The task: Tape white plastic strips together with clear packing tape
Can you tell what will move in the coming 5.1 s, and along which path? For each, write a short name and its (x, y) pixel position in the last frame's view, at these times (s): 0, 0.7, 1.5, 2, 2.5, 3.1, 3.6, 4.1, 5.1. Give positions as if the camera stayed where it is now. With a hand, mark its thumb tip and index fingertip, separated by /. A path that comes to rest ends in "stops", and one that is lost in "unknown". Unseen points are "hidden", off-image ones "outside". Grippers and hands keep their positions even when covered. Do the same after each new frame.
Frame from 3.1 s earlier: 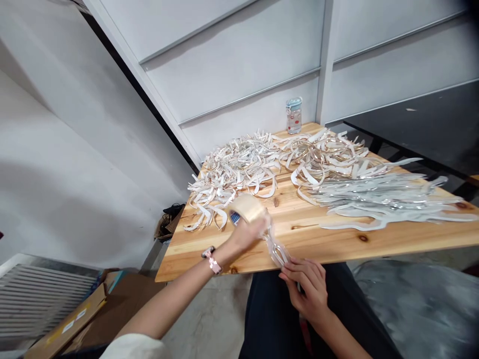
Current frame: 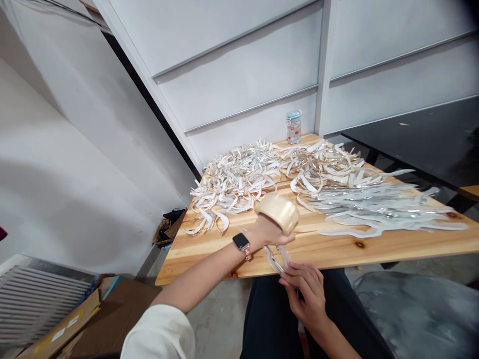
roll of clear packing tape: (277, 211) (267, 190) (276, 191) (274, 216) (271, 202) (270, 219) (255, 199) (266, 225) (242, 225)
left hand: (289, 221)/(288, 220) (288, 207)/(289, 209) (294, 208)/(293, 206) (289, 233)/(285, 227) (295, 219)/(290, 221) (287, 242)/(286, 239) (275, 204)/(281, 210) (284, 239)/(281, 232) (260, 233)/(256, 231)

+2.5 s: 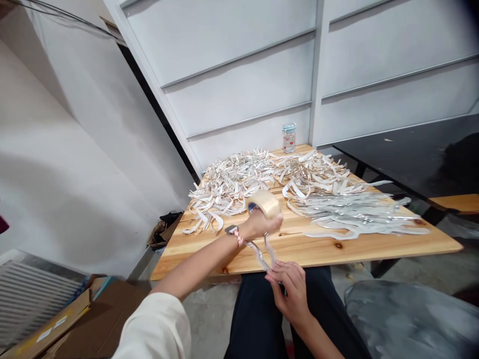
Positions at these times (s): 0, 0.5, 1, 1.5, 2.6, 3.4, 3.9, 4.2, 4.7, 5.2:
roll of clear packing tape: (264, 205) (262, 221) (249, 202) (258, 226) (236, 226) (227, 216) (229, 217) (227, 215) (223, 218) (212, 221)
wavy white plastic strip: (260, 257) (265, 261) (260, 256) (265, 261) (261, 259) (260, 252) (260, 252) (260, 252) (250, 244) (250, 257)
left hand: (285, 222)/(281, 224) (276, 243)/(276, 240) (267, 207)/(272, 213) (273, 240)/(271, 234) (252, 233)/(249, 232) (245, 220)/(244, 216) (246, 222)/(246, 218) (246, 221)/(245, 217) (236, 220)/(238, 215) (227, 219)/(228, 213)
right hand: (273, 275)/(270, 277) (273, 273)/(270, 277) (272, 274)/(270, 277) (270, 274)/(269, 277) (271, 274)/(270, 278) (245, 300)/(245, 286) unknown

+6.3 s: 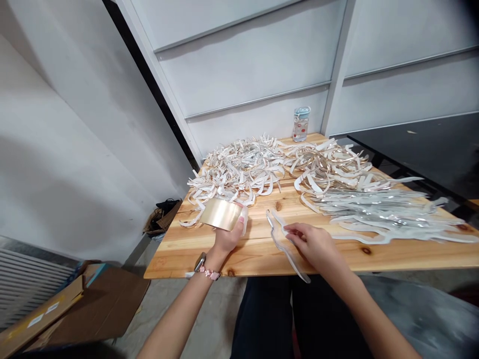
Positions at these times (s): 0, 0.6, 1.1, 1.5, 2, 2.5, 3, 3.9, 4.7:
roll of clear packing tape: (222, 214) (236, 212) (234, 212) (232, 207) stops
wavy white plastic strip: (285, 229) (286, 234) (286, 235) (287, 204) (295, 172) (289, 166) (290, 165) (287, 164) (306, 164)
left hand: (243, 216)/(241, 207) (263, 225)/(256, 214) (260, 227)/(251, 215) (253, 211)/(248, 215) (285, 179)/(290, 168) (282, 181)/(286, 174) (280, 180)/(283, 177) (279, 182)/(277, 179) unknown
right hand: (290, 233)/(284, 230) (288, 238)/(288, 232) (292, 238)/(292, 239) (293, 214)/(290, 210) (285, 188)/(272, 175) (289, 191)/(275, 173) (287, 193)/(273, 169) (288, 196)/(274, 163) (293, 179)/(277, 179)

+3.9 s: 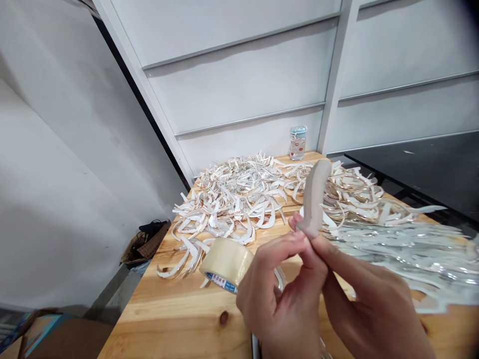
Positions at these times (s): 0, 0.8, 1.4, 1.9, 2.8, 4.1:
wavy white plastic strip: (312, 214) (347, 218) (347, 221) (365, 223) (355, 226) (390, 257)
right hand: (316, 263)/(299, 220) (328, 243)/(300, 239) (330, 251)/(309, 266) (346, 242)/(332, 251) (334, 238)/(321, 263) (384, 246)/(318, 268)

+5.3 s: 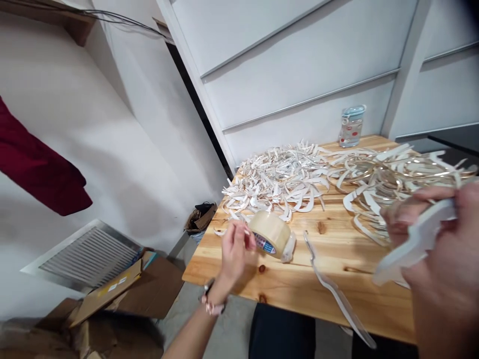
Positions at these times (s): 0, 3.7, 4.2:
wavy white plastic strip: (423, 234) (344, 253) (341, 262)
left hand: (239, 224)/(247, 235) (229, 200)/(232, 206) (294, 247)/(282, 236)
right hand: (455, 179)/(415, 203) (354, 263)/(351, 258) (372, 303)/(356, 278)

